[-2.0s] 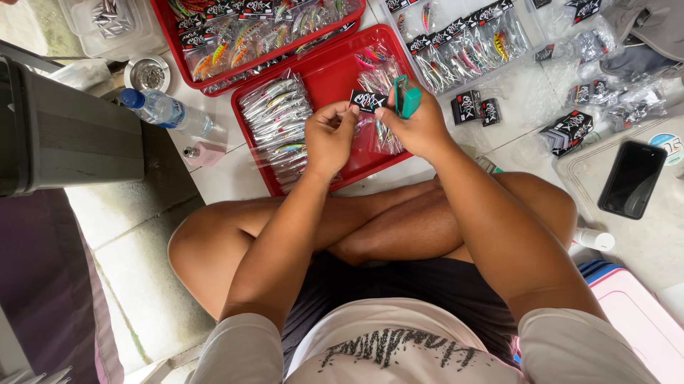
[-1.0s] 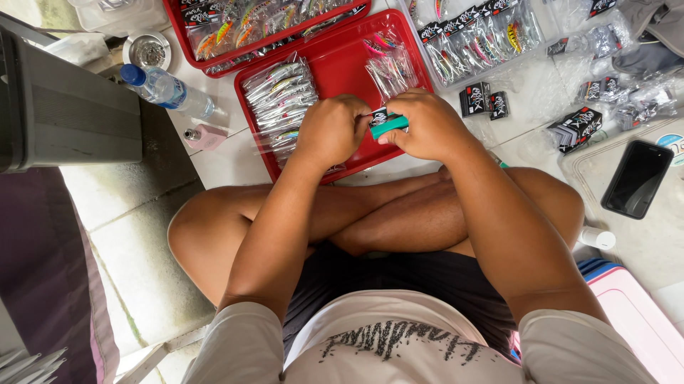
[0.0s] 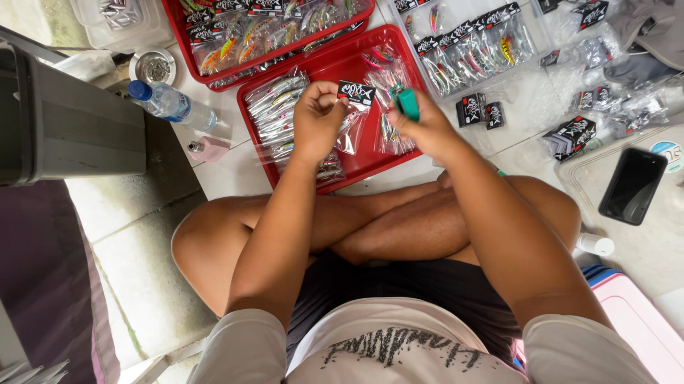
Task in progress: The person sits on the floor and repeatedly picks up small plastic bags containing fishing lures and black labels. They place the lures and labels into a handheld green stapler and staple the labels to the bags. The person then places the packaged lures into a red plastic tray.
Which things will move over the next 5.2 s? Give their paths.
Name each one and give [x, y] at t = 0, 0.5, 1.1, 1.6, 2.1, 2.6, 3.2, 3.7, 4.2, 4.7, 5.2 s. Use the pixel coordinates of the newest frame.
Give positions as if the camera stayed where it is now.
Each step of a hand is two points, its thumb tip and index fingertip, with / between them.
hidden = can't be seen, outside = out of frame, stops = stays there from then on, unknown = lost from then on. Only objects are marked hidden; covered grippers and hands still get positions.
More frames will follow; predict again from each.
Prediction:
green stapler: [406, 102] [407, 97] outside outside outside [489, 80] [488, 77] [504, 56] [456, 79] [453, 84] [424, 99]
bagged pink lure with black label: [353, 110] [365, 101] outside outside [457, 3] stops
black label card: [471, 109] [471, 109] [471, 109] [471, 109] [471, 109] [471, 109] [470, 111] [463, 82] [417, 97] [416, 96] [388, 112]
bagged yellow-green lure: hidden hidden hidden hidden hidden [388, 132] [388, 132] [384, 135] [363, 129] [340, 122] [363, 147]
left hand: [345, 102]/[342, 90] [363, 98]/[358, 88] [355, 90]/[355, 84] [360, 94]/[361, 88] [364, 108]/[364, 102] [379, 153]/[380, 144] [380, 139]/[369, 131] [380, 141]/[375, 141] [364, 124]/[363, 119] [328, 123]/[340, 116] [363, 130]/[362, 123]
right hand: [389, 115]/[393, 106] [389, 119]/[395, 105] outside [485, 2]/outside outside [473, 101]/[494, 94] [483, 103]/[499, 86] [462, 82]/[483, 73] [418, 94]/[434, 92] [417, 89]/[431, 84] [385, 115]/[401, 100]

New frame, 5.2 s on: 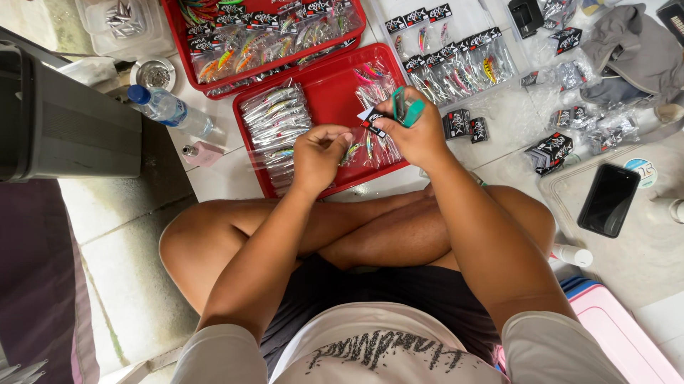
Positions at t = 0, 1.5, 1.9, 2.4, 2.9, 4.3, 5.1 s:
green stapler: [408, 109] [392, 117] [391, 118] [394, 116] [394, 115] [405, 110] [365, 151]
black label card: [375, 121] [348, 112] [350, 113] [353, 113] [353, 113] [362, 117] [353, 144]
bagged yellow-green lure: [351, 153] [353, 143] [352, 144] [354, 143] [354, 142] [360, 141] hidden
left hand: [351, 137]/[351, 131] [345, 121]/[344, 120] [346, 119]/[345, 119] [350, 120]/[348, 119] [351, 120]/[349, 119] [358, 124]/[356, 121] [341, 151]/[343, 147]
right hand: [372, 123]/[387, 109] [364, 134]/[379, 127] [364, 133]/[379, 123] [362, 127]/[376, 121] [363, 126]/[378, 121] [374, 118]/[387, 116] [363, 164]/[360, 140]

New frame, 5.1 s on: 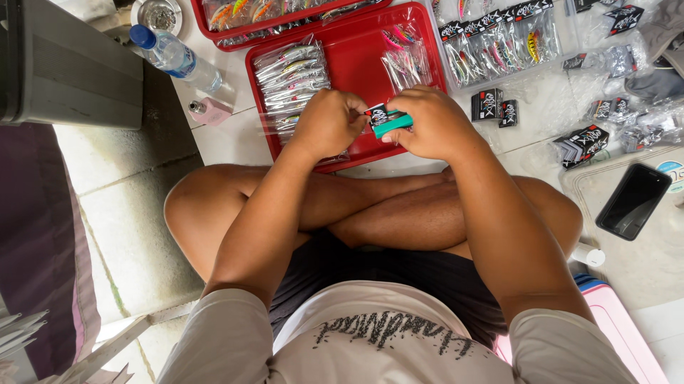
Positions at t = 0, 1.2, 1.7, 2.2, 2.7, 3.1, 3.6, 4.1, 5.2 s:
green stapler: [392, 125] [389, 123] [395, 120] [408, 97] [426, 65] outside outside outside [505, 77]
black label card: [377, 115] [377, 115] [375, 108] [371, 78] [368, 73] outside outside outside outside
bagged yellow-green lure: hidden hidden hidden [368, 105] [387, 95] [453, 8] outside outside outside
left hand: [366, 122]/[368, 118] [371, 138]/[364, 129] [369, 126]/[373, 114] [372, 87]/[370, 81] [359, 85]/[358, 87] [366, 83]/[359, 66] [373, 93]/[374, 83] [377, 96]/[379, 90] [384, 128]/[378, 121]
right hand: [388, 138]/[387, 111] [383, 135]/[383, 116] [387, 134]/[390, 102] [377, 116]/[393, 93] [402, 87]/[414, 76] [459, 14]/[470, 2] outside outside [498, 99]/[512, 94]

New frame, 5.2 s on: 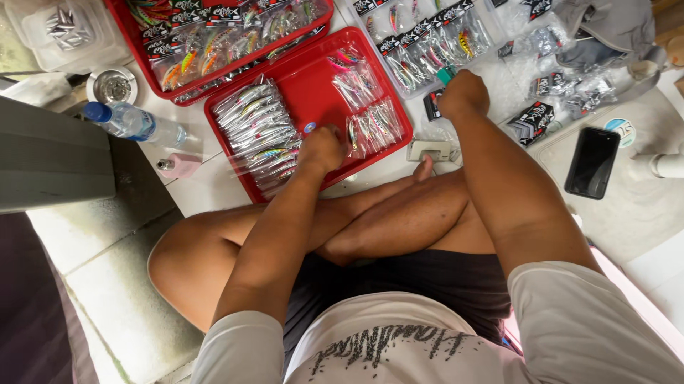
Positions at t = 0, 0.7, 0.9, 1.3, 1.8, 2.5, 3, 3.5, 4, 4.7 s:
green stapler: [445, 76] [458, 74] [454, 72] [442, 68] [397, 100] [371, 120] stops
black label card: [435, 105] [418, 92] [414, 85] [399, 80] [361, 111] [345, 133] [339, 127] [328, 120] stops
bagged dark yellow lure: [354, 133] [351, 141] [353, 137] [320, 101] [334, 142] [341, 151] [337, 156] [334, 149] stops
left hand: [347, 145]/[341, 139] [340, 142]/[347, 136] [348, 142]/[346, 138] [312, 114]/[318, 103] [349, 144]/[342, 139] [360, 151]/[351, 142] [339, 131]/[339, 130] [328, 124]/[329, 122] stops
right hand: [444, 97]/[455, 89] [420, 87]/[435, 87] [417, 79]/[431, 80] [410, 75]/[420, 71] [363, 118]/[379, 107] [350, 136]/[361, 126] [346, 139]/[359, 122] stops

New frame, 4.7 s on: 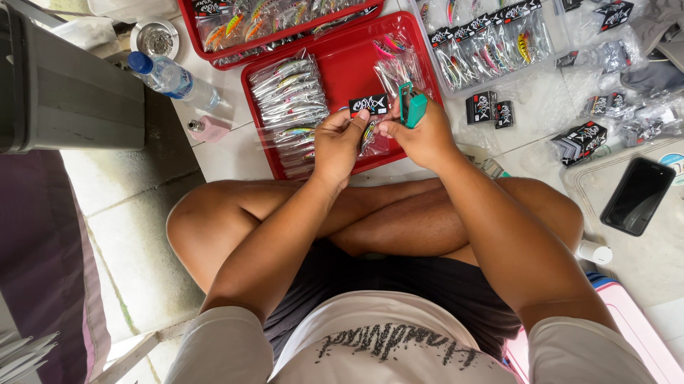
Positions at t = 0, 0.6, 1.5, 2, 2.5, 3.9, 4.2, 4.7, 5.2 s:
green stapler: [413, 107] [422, 100] stops
left hand: [363, 111]/[365, 110] [379, 116]/[378, 115] [385, 119]/[380, 111] [370, 112]/[371, 111] [371, 111]/[372, 111] [374, 118]/[370, 117] [374, 119]/[370, 117] [379, 120]/[375, 115] [373, 116]/[373, 114]
right hand: [381, 122]/[396, 114] [390, 112]/[404, 107] [392, 113]/[405, 108] [384, 118]/[400, 110] [386, 117]/[400, 109] [395, 110]/[407, 104] [395, 111]/[407, 105] [392, 113]/[404, 108] [387, 118]/[397, 113]

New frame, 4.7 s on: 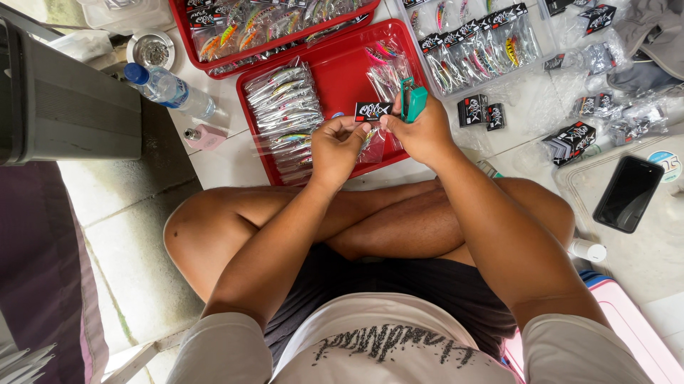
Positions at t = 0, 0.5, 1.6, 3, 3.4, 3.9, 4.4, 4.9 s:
green stapler: [414, 101] [410, 103] [379, 147] [386, 117] [427, 43] outside outside outside
black label card: [374, 111] [372, 113] [367, 139] [346, 109] [385, 40] outside outside outside
bagged dark yellow lure: [369, 140] [363, 144] hidden [353, 134] [398, 60] outside outside outside
left hand: [372, 124]/[368, 120] [366, 121]/[366, 119] [354, 148]/[356, 142] [356, 117]/[350, 109] [333, 106]/[330, 89] [348, 110]/[342, 93] [353, 116]/[348, 99] [357, 122]/[353, 107]
right hand: [385, 117]/[396, 112] [380, 122]/[389, 117] [368, 166]/[375, 140] [362, 143]/[374, 109] [406, 66]/[423, 36] outside outside [517, 2]/outside

